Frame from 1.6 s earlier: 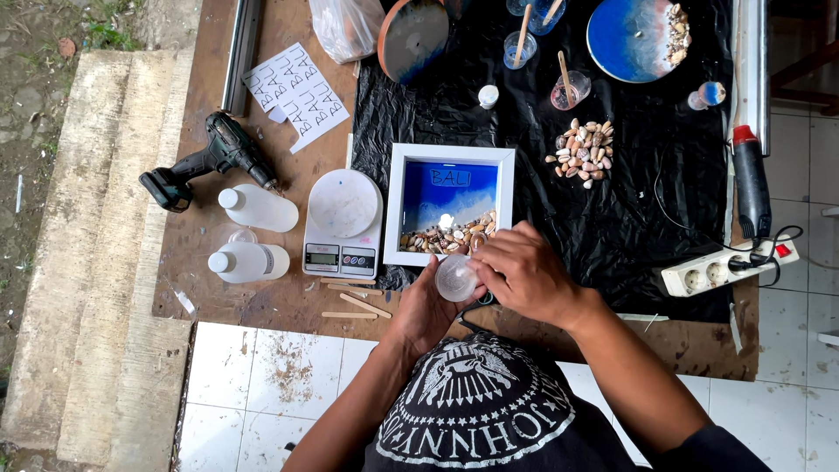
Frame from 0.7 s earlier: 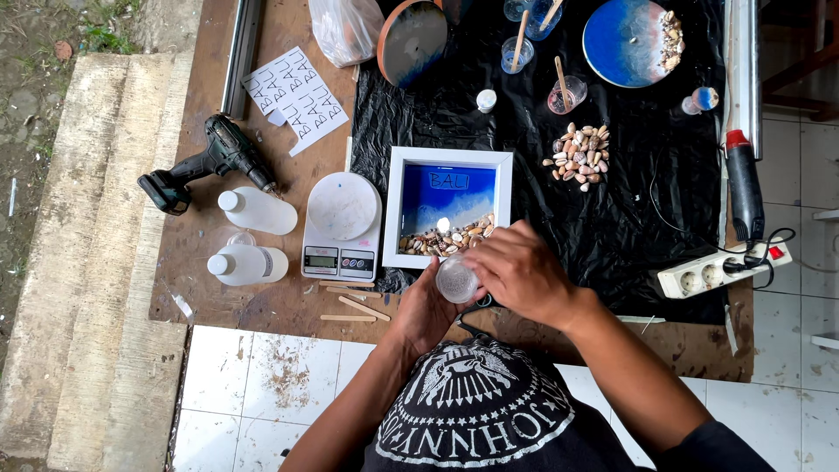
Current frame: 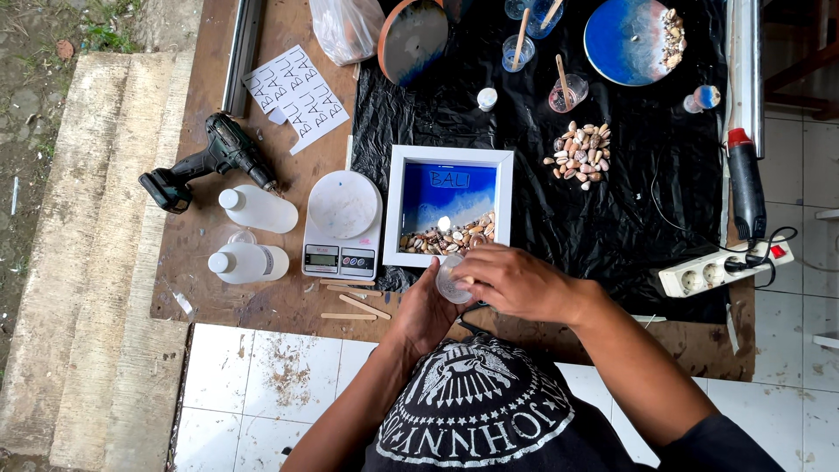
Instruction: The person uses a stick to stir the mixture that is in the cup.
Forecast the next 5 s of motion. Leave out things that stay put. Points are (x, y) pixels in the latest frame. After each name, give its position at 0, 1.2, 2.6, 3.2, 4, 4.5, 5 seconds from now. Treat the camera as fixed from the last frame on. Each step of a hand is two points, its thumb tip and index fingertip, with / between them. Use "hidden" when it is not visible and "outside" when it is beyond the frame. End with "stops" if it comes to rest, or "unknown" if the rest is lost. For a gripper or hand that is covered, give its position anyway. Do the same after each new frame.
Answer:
small clear plastic mixing cup: (455, 279) (451, 283) (432, 272) (421, 262) stops
wooden stirring stick: (465, 279) hidden (442, 271) (428, 252) (416, 266) (424, 251) (402, 252)
left hand: (436, 263)/(466, 260) (434, 260)/(464, 263) (415, 248)/(444, 245) (406, 233)/(439, 234) (399, 231)/(431, 230) stops
right hand: (459, 284)/(451, 284) (453, 285)/(448, 286) (438, 272)/(443, 270) (430, 254)/(430, 252) (430, 262)/(423, 264) (427, 249)/(423, 245) (413, 255)/(406, 255)

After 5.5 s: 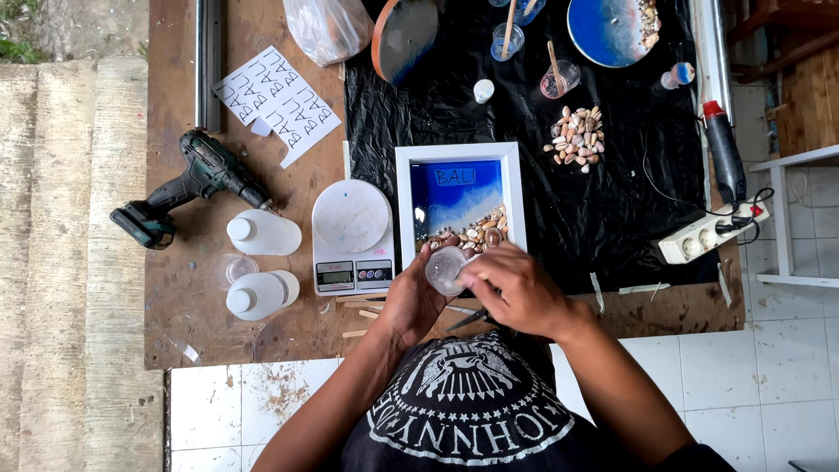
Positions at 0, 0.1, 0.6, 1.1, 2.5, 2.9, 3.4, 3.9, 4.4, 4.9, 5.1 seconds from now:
wooden stirring stick: (467, 264) (447, 269) (457, 282) (468, 268) (465, 259) (457, 282) (466, 260) (471, 277) (464, 254) (453, 283) (465, 271)
right hand: (465, 279)/(460, 281) (463, 272)/(451, 271) (464, 276)/(462, 281) (474, 262)/(472, 264) (474, 266)/(469, 262) (463, 280)/(461, 285) (481, 263)/(469, 259) (477, 271)/(473, 279) (470, 245)/(471, 249) (461, 280)/(460, 287) (469, 269)/(459, 270)

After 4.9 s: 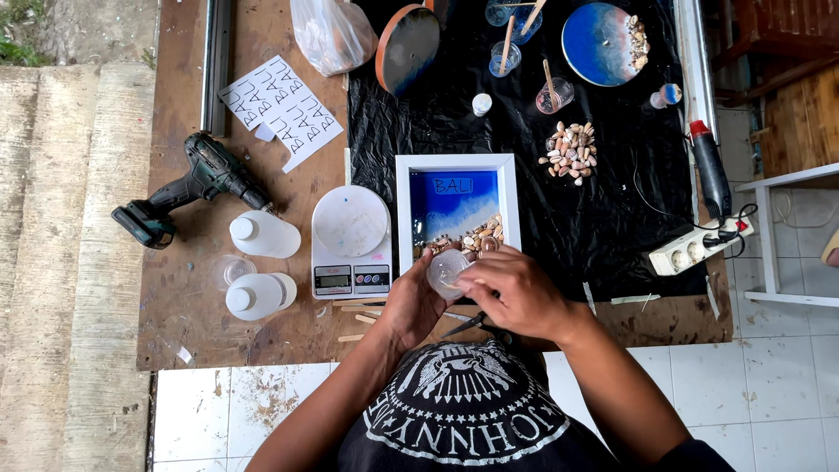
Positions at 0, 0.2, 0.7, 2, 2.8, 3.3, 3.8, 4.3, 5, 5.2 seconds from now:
wooden stirring stick: (452, 285) (464, 273) (471, 269) (474, 267) (465, 260) (465, 262) (470, 268) (458, 259) (453, 258) (475, 268)
right hand: (461, 282)/(460, 288) (468, 271)/(459, 272) (474, 261)/(478, 265) (474, 269)/(474, 273) (474, 265)/(468, 263) (478, 264)/(474, 265) (473, 275)/(469, 276) (464, 263)/(457, 263) (468, 259)/(459, 259) (484, 263)/(483, 268)

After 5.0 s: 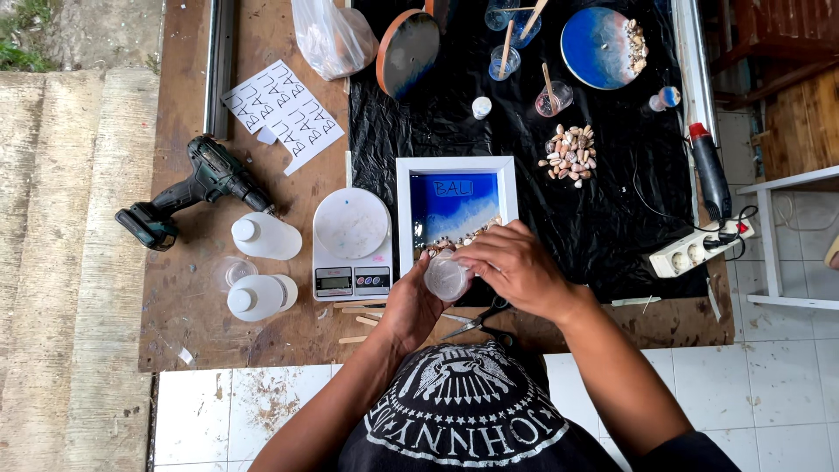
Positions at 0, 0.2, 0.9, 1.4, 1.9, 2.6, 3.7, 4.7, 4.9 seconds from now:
small clear plastic mixing cup: (447, 277) (447, 274) (444, 270) (443, 268) (448, 271) (446, 270) (456, 278) (468, 280) (466, 288)
wooden stirring stick: (451, 258) (473, 268) (448, 267) (476, 281) (480, 272) (487, 281) (463, 270) (492, 277) (495, 277)
left hand: (429, 253)/(454, 251) (426, 251)/(453, 245) (423, 248)/(453, 241) (423, 250)/(453, 243) (428, 252)/(457, 248) (425, 252)/(455, 246) (437, 256)/(463, 251) (450, 260)/(481, 265) (448, 267)/(480, 270)
right hand: (465, 259)/(457, 259) (482, 263)/(481, 268) (473, 293)/(461, 284) (507, 307)/(490, 298) (503, 287)/(491, 274) (515, 290)/(504, 281) (476, 268)/(466, 267) (492, 279)/(492, 284) (484, 287)/(479, 282)

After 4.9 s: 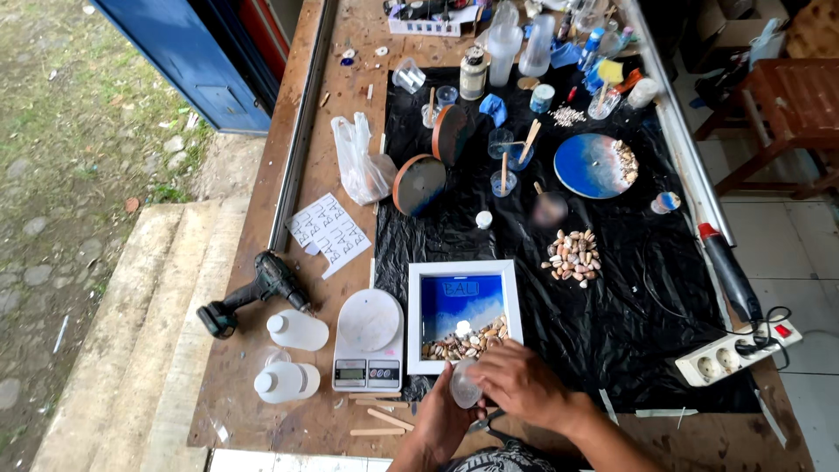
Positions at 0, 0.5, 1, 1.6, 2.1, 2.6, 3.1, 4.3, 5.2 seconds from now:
small clear plastic mixing cup: (465, 384) (477, 378) (479, 375) (479, 375) (481, 377) (484, 380) (484, 378) (487, 379) (490, 383)
wooden stirring stick: (480, 373) (488, 373) (487, 376) (485, 380) (494, 363) (488, 379) (497, 367) (505, 373) hidden
left hand: (448, 363)/(479, 367) (457, 358)/(489, 364) (461, 353)/(491, 364) (463, 356)/(489, 364) (462, 357)/(490, 361) (463, 359)/(497, 364) (463, 359)/(491, 363) (467, 360)/(496, 362) (471, 362)/(499, 362)
right hand: (471, 382)/(467, 377) (484, 374)/(495, 385) (483, 373)/(476, 364) (479, 389)/(475, 388) (495, 366)/(499, 369) (490, 385)/(481, 379) (501, 369)/(502, 372) (504, 374)/(510, 380) (490, 397)/(492, 400)

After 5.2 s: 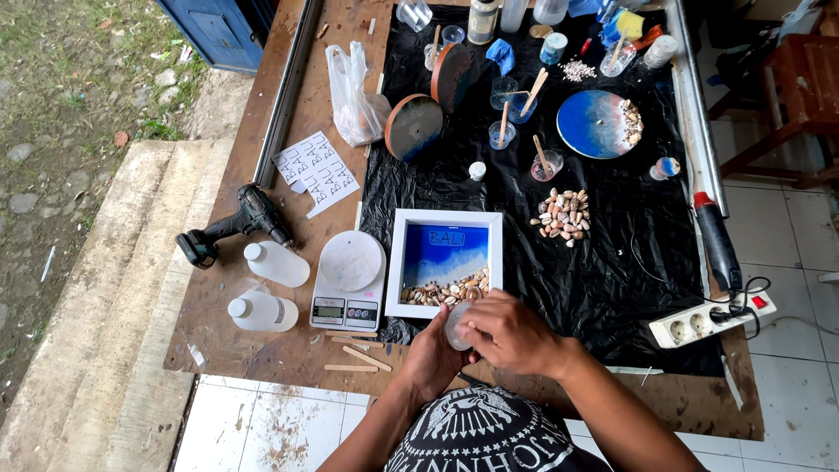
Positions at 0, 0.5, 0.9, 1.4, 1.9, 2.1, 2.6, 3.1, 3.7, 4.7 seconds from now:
right hand: (457, 333)/(460, 338) (450, 321)/(448, 323) (470, 312)/(465, 312) (470, 316)/(483, 331) (472, 321)/(465, 314) (474, 324)/(480, 338) (471, 323)/(466, 317) (485, 311)/(490, 314) (474, 313)/(473, 316) (492, 296)/(516, 298)

